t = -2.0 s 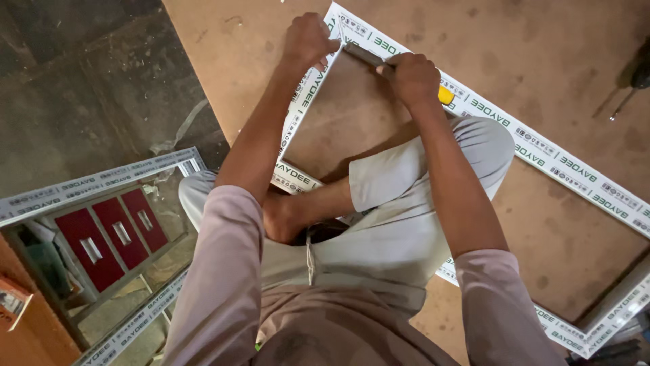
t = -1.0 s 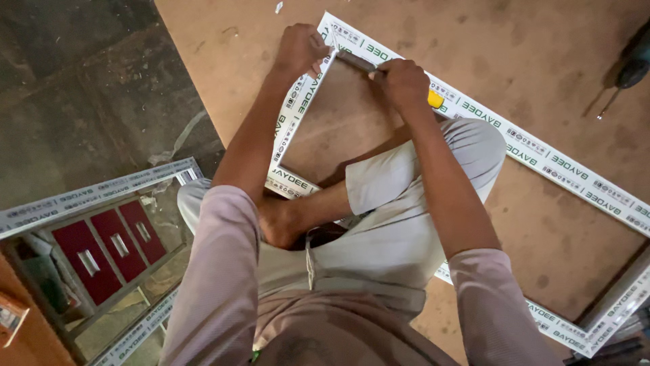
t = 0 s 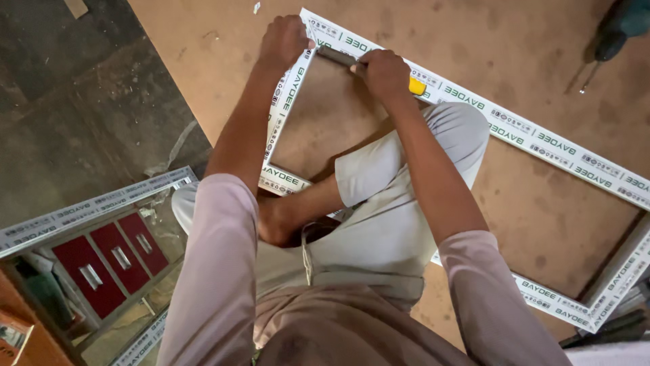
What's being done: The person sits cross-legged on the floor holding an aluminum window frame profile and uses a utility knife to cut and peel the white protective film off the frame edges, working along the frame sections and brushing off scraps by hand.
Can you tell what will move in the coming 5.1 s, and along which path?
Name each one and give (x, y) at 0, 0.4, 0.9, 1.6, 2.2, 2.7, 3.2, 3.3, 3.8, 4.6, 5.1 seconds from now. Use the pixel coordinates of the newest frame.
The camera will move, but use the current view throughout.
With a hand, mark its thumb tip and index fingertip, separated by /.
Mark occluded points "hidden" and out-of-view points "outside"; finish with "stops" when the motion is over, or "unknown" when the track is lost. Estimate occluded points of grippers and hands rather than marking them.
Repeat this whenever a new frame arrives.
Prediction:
left hand: (320, 38)/(305, 30) (324, 35)/(310, 25) (320, 39)/(315, 42) (320, 45)/(311, 39) (302, 39)/(314, 28) (322, 41)/(316, 36) (320, 33)/(314, 34) (317, 31)/(310, 33) (318, 39)/(316, 36) (309, 30)/(300, 30) (306, 29)/(300, 27)

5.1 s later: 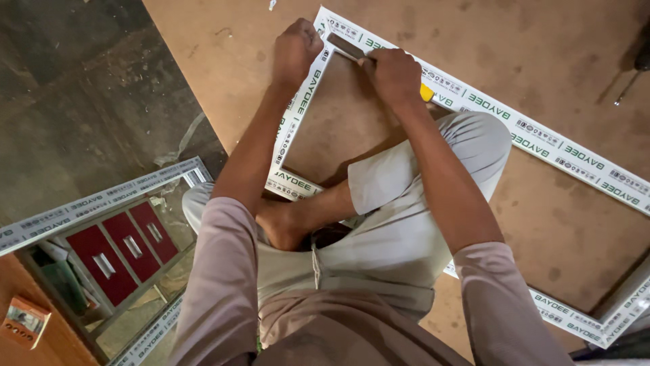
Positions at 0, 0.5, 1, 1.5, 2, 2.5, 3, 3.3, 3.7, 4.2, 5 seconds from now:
left hand: (322, 25)/(317, 23) (323, 21)/(314, 19) (338, 32)/(319, 5) (321, 30)/(319, 26) (323, 25)/(319, 22) stops
right hand: (360, 60)/(366, 61) (356, 61)/(365, 64) (353, 58)/(362, 59) (362, 57)/(368, 56) (364, 52)/(376, 55) (363, 52)/(376, 54) (363, 54)/(373, 55) (363, 52)/(376, 55) (364, 52)/(372, 50) (363, 51)/(373, 51) (360, 43)/(372, 45)

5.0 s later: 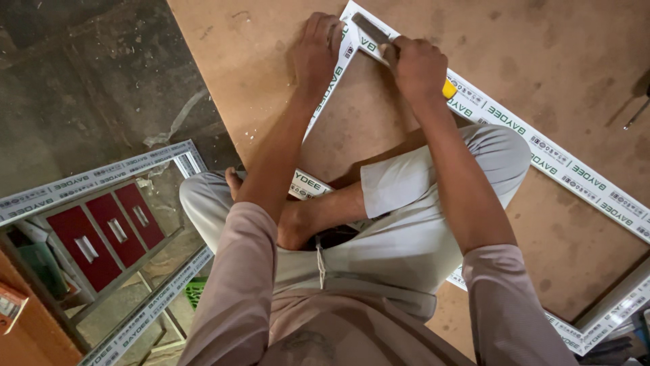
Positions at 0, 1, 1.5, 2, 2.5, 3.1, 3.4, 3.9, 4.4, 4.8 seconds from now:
chisel with yellow and black handle: (403, 55) (402, 53) (401, 53) (400, 52) (404, 50) (400, 53) (401, 51) (399, 49) (412, 44) (408, 66)
left hand: (344, 18)/(339, 14) (344, 18)/(339, 16) (345, 14)/(340, 12) (341, 17)/(337, 13) (341, 16)/(336, 15) (339, 16)/(334, 13) (338, 17)/(335, 16) (338, 17)/(333, 15) (326, 13)/outside (363, 52)/(377, 16)
right hand: (381, 41)/(392, 45) (382, 41)/(392, 44) (379, 38)/(391, 43) (379, 39)/(390, 42) (384, 36)/(392, 36) (378, 39)/(390, 46) (380, 37)/(389, 41) (377, 36)/(390, 38) (392, 26)/(404, 35) (397, 72)/(401, 61)

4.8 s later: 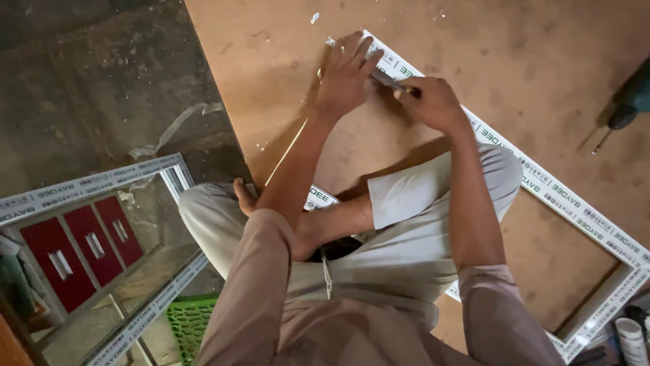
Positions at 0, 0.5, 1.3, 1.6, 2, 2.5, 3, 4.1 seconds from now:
chisel with yellow and black handle: (408, 90) (401, 127) (413, 78) (409, 77) stops
left hand: (368, 75)/(383, 45) (379, 71)/(371, 67) (348, 64)/(344, 64) (350, 64)/(347, 62) (355, 50)/(355, 45) (355, 64)/(354, 57) stops
right hand: (398, 95)/(401, 85) (395, 141)/(392, 114) (401, 69)/(414, 67) (399, 69)/(412, 66) stops

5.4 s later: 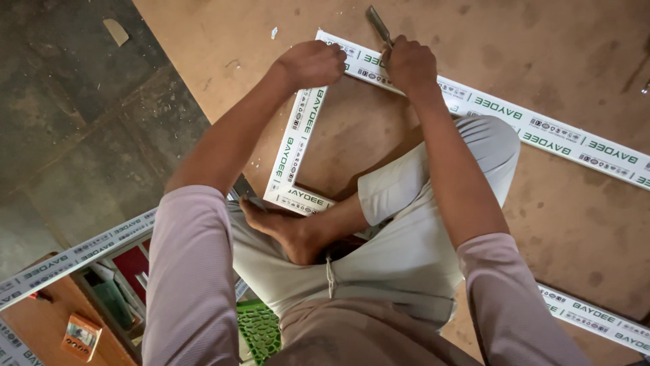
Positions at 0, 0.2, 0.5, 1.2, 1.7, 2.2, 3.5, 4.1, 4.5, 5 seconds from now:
chisel with yellow and black handle: (395, 56) (395, 57) (393, 60) (390, 89) (388, 88) (384, 88) (385, 84) (381, 83) (376, 82) (402, 51)
left hand: (330, 69)/(326, 71) (330, 69)/(328, 69) (333, 68)/(339, 61) (346, 68)/(344, 56) (347, 64)/(347, 57) (347, 64)/(343, 55) (338, 52)/(338, 49) (340, 59)/(339, 57) (338, 56)/(336, 51) (337, 65)/(334, 57)
right hand: (380, 42)/(397, 45) (380, 45)/(396, 45) (379, 47)/(391, 53) (381, 82)/(390, 72) (376, 83)/(385, 73) (376, 84)/(386, 75) (374, 79)/(382, 71) (373, 79)/(381, 67) (374, 72)/(366, 58) (408, 78)/(400, 21)

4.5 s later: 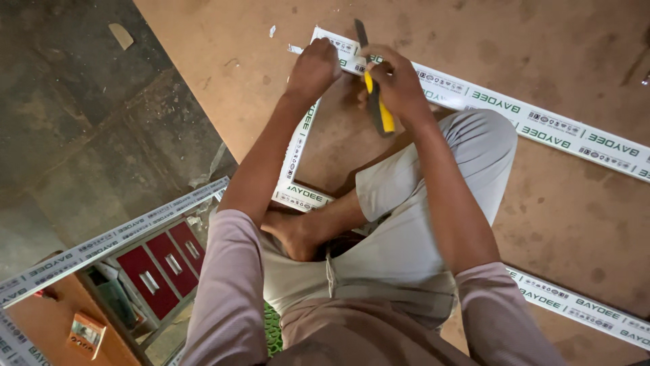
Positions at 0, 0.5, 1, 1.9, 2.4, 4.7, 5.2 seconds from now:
chisel with yellow and black handle: (374, 79) (398, 48) (419, 34) (434, 34) (432, 34) (384, 101) (374, 100)
left hand: (336, 55)/(335, 50) (335, 64)/(333, 55) (326, 68)/(327, 67) (335, 67)/(335, 55) (326, 63)/(327, 65) unknown
right hand: (371, 69)/(364, 55) (405, 74)/(396, 17) (413, 36)/(404, 24) (426, 24)/(415, 26) (421, 25)/(410, 31) (381, 89)/(386, 86) (369, 89)/(379, 90)

